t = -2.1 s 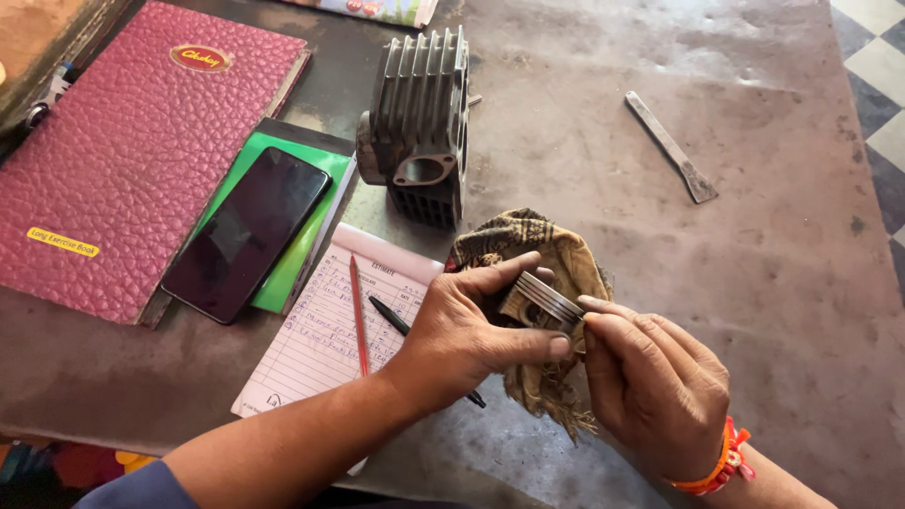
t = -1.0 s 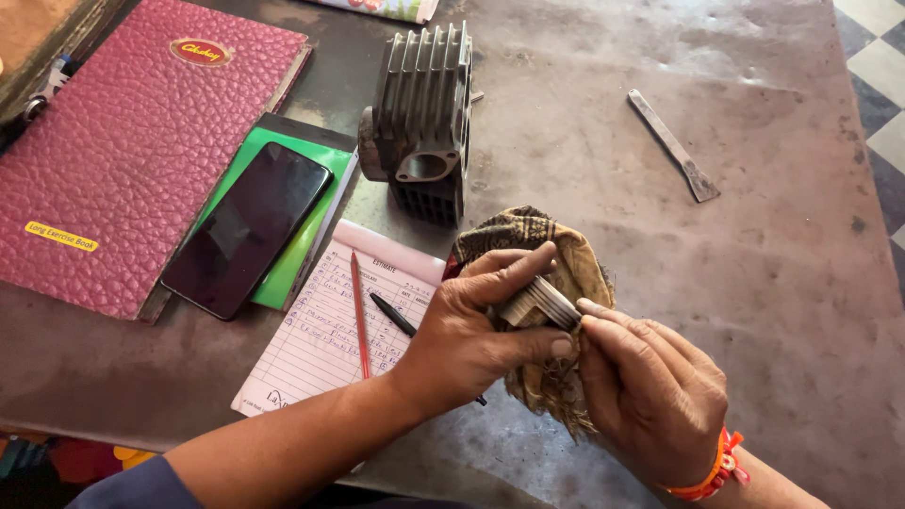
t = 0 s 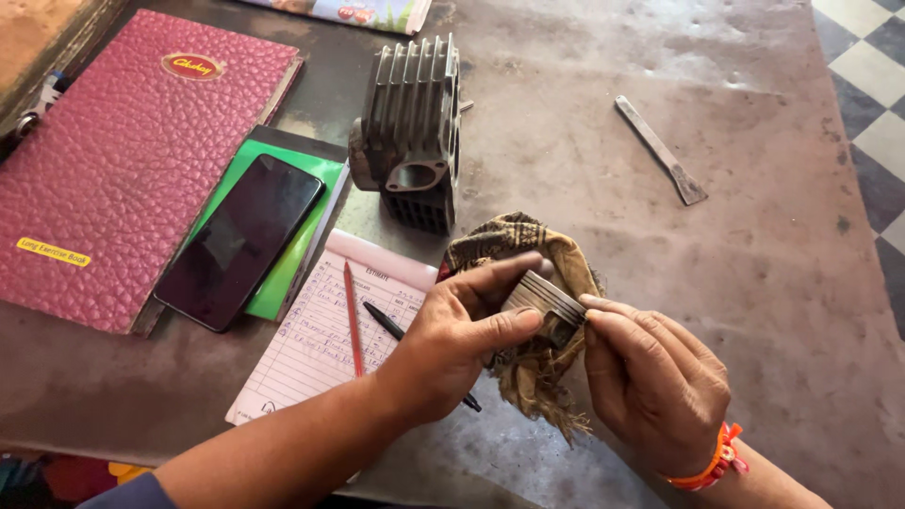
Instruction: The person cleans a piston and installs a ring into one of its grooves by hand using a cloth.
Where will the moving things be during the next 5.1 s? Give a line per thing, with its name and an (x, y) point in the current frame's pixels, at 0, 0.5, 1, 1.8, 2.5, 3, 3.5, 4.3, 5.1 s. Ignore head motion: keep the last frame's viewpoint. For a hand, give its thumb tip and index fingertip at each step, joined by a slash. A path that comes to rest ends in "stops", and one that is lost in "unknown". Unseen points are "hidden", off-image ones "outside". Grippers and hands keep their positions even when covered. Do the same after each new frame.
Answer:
left hand: (534, 315)/(549, 259) (551, 351)/(556, 254) (555, 352)/(556, 260) (558, 350)/(553, 260) (566, 364)/(555, 266) (558, 351)/(553, 269) (560, 367)/(540, 262) stops

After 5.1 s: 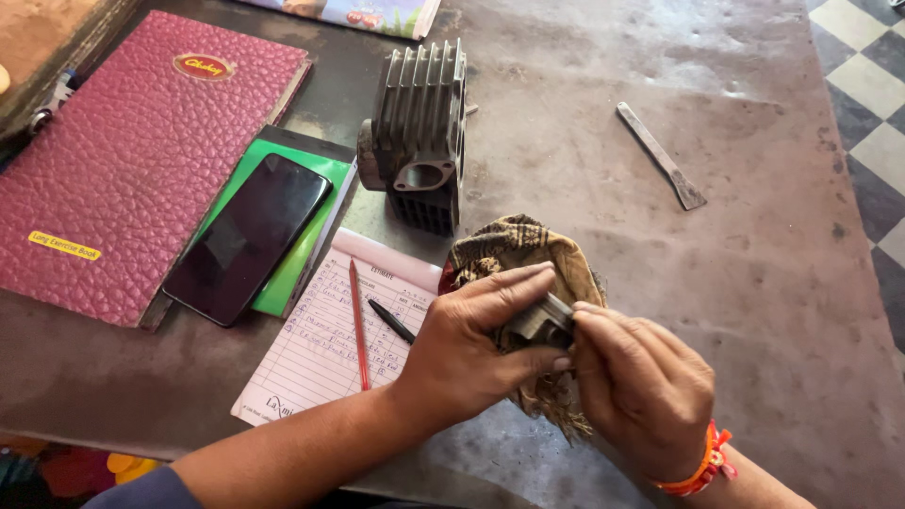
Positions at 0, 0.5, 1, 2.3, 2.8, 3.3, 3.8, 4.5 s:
small scraper blade with keys: hidden hidden hidden (602, 273) (625, 341) stops
left hand: (562, 362)/(553, 274) (539, 338)/(549, 271) (545, 335)/(543, 250) (538, 317)/(546, 276) (536, 323)/(540, 280) (538, 329)/(545, 281) (540, 319)/(547, 279) (537, 301)/(548, 269)
right hand: (580, 331)/(583, 313) (590, 318)/(593, 307) (580, 327)/(585, 320) (600, 278)/(605, 247) (586, 328)/(575, 261) (557, 358)/(559, 275) (554, 359)/(566, 271) (555, 358)/(571, 265)

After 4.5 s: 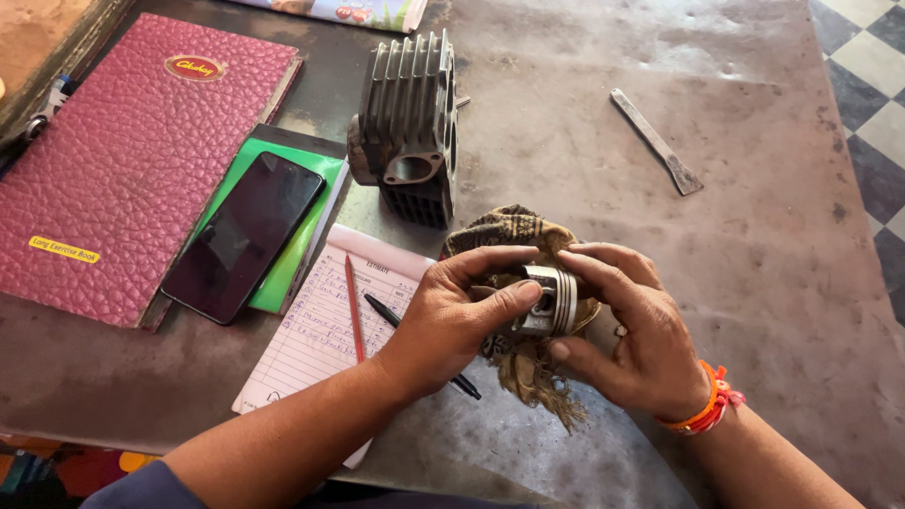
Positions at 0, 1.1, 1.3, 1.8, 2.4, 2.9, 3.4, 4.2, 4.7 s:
left hand: (532, 291)/(543, 258) (542, 315)/(546, 276) (542, 317)/(547, 275) (547, 322)/(551, 278) (543, 295)/(547, 298) (532, 277)/(543, 307) (541, 297)/(541, 315) (541, 294)/(536, 335) (548, 319)/(531, 264)
right hand: (552, 347)/(565, 254) (562, 344)/(563, 269) (567, 339)/(563, 271) (578, 334)/(563, 281) (559, 350)/(567, 259) (559, 349)/(568, 259) (563, 343)/(568, 267) (557, 345)/(574, 253) (570, 340)/(573, 267)

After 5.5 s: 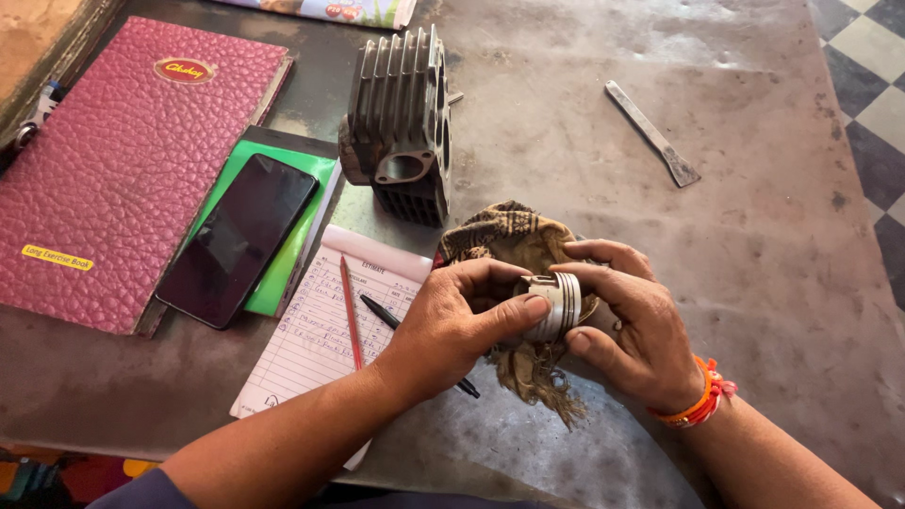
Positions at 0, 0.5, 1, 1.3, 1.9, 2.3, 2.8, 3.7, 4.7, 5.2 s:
silver grooved piston: (552, 305) (552, 305) (548, 301) (547, 304) (535, 305) (534, 303) (534, 312) (476, 242) (534, 296) (530, 297)
small scraper blade with keys: (618, 325) (618, 325) (618, 325) (618, 325) (618, 325) (618, 325) (618, 325) (618, 325) (641, 262) (629, 284)
left hand: (540, 307)/(537, 290) (537, 299)/(538, 293) (538, 318)/(536, 279) (538, 320)/(536, 281) (532, 323)/(527, 273) (529, 334)/(524, 279) (516, 343)/(527, 279) (497, 278)/(473, 218) (544, 336)/(532, 258) (540, 336)/(527, 259)
right hand: (565, 342)/(556, 269) (557, 348)/(563, 270) (554, 347)/(563, 257) (554, 347)/(562, 260) (541, 350)/(548, 272) (544, 346)/(542, 274) (555, 348)/(544, 282) (606, 260)/(608, 240) (647, 229)/(653, 218) (624, 252)/(621, 231)

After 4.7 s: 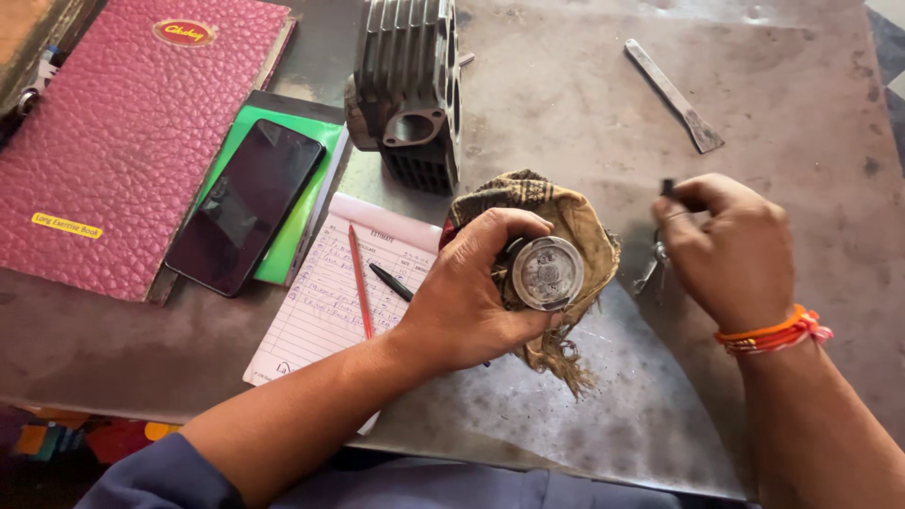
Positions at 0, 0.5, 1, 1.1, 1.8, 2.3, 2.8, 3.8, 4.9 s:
silver grooved piston: (547, 273) (544, 274) (539, 269) (531, 264) (514, 269) (513, 270) (515, 272) (515, 274) (517, 280)
small scraper blade with keys: (662, 238) (653, 261) (616, 256) (618, 257) (570, 283) (559, 281) (553, 278) (548, 291) (550, 301)
left hand: (557, 314)/(546, 233) (553, 314)/(541, 234) (558, 314)/(535, 232) (551, 308)/(526, 220) (535, 299)/(507, 236) (533, 300)/(508, 237) (531, 301)/(511, 242) (530, 306)/(510, 245) (532, 315)/(521, 251)
right hand: (669, 203)/(676, 192) (645, 227)/(642, 204) (625, 251)/(612, 225) (615, 266)/(606, 243) (577, 290)/(569, 271) (572, 294)/(564, 268) (575, 294)/(557, 275) (578, 299)/(549, 276) (597, 315)/(549, 289)

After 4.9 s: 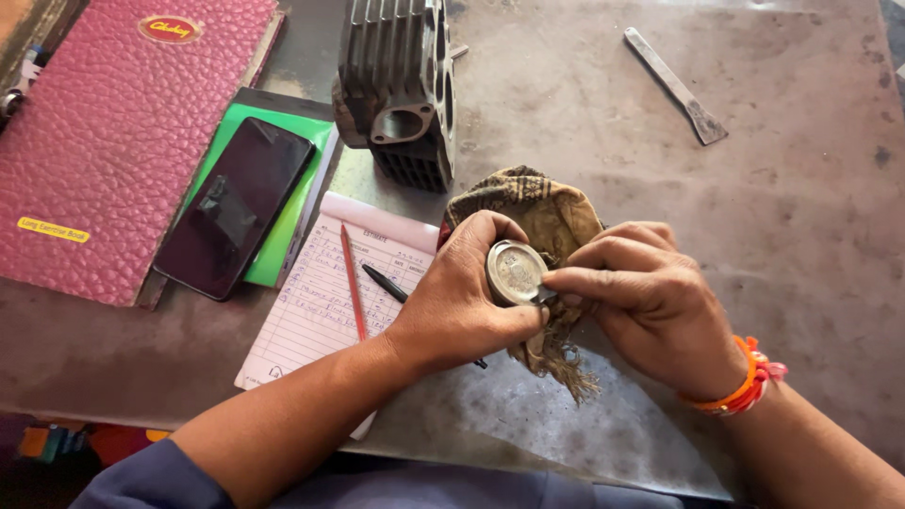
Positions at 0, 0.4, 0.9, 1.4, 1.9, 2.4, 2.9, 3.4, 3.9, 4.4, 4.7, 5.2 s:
silver grooved piston: (516, 273) (514, 271) (516, 272) (515, 271) (515, 273) (520, 277) (529, 280) (531, 293) stops
small scraper blade with keys: (550, 294) (550, 288) (549, 291) (550, 285) (539, 298) (552, 282) (560, 273) hidden hidden hidden (585, 314) (567, 328)
left hand: (532, 308)/(519, 243) (531, 307)/(518, 242) (537, 309)/(520, 241) (536, 308)/(518, 243) (532, 308)/(521, 243) (540, 312)/(524, 246) (554, 320)/(526, 242) (547, 315)/(531, 251) (543, 321)/(532, 254) (539, 314)/(529, 259) (542, 323)/(529, 258) (549, 326)/(529, 255)
right hand: (598, 307)/(548, 281) (596, 301)/(549, 276) (591, 299)/(549, 277) (590, 298)/(552, 271) (567, 307)/(539, 283) (584, 291)/(549, 268) (572, 284)/(571, 262) (551, 287)/(549, 266) (541, 303)/(540, 280) (549, 294)/(542, 268) (543, 304)/(540, 283) (556, 297)/(551, 280)

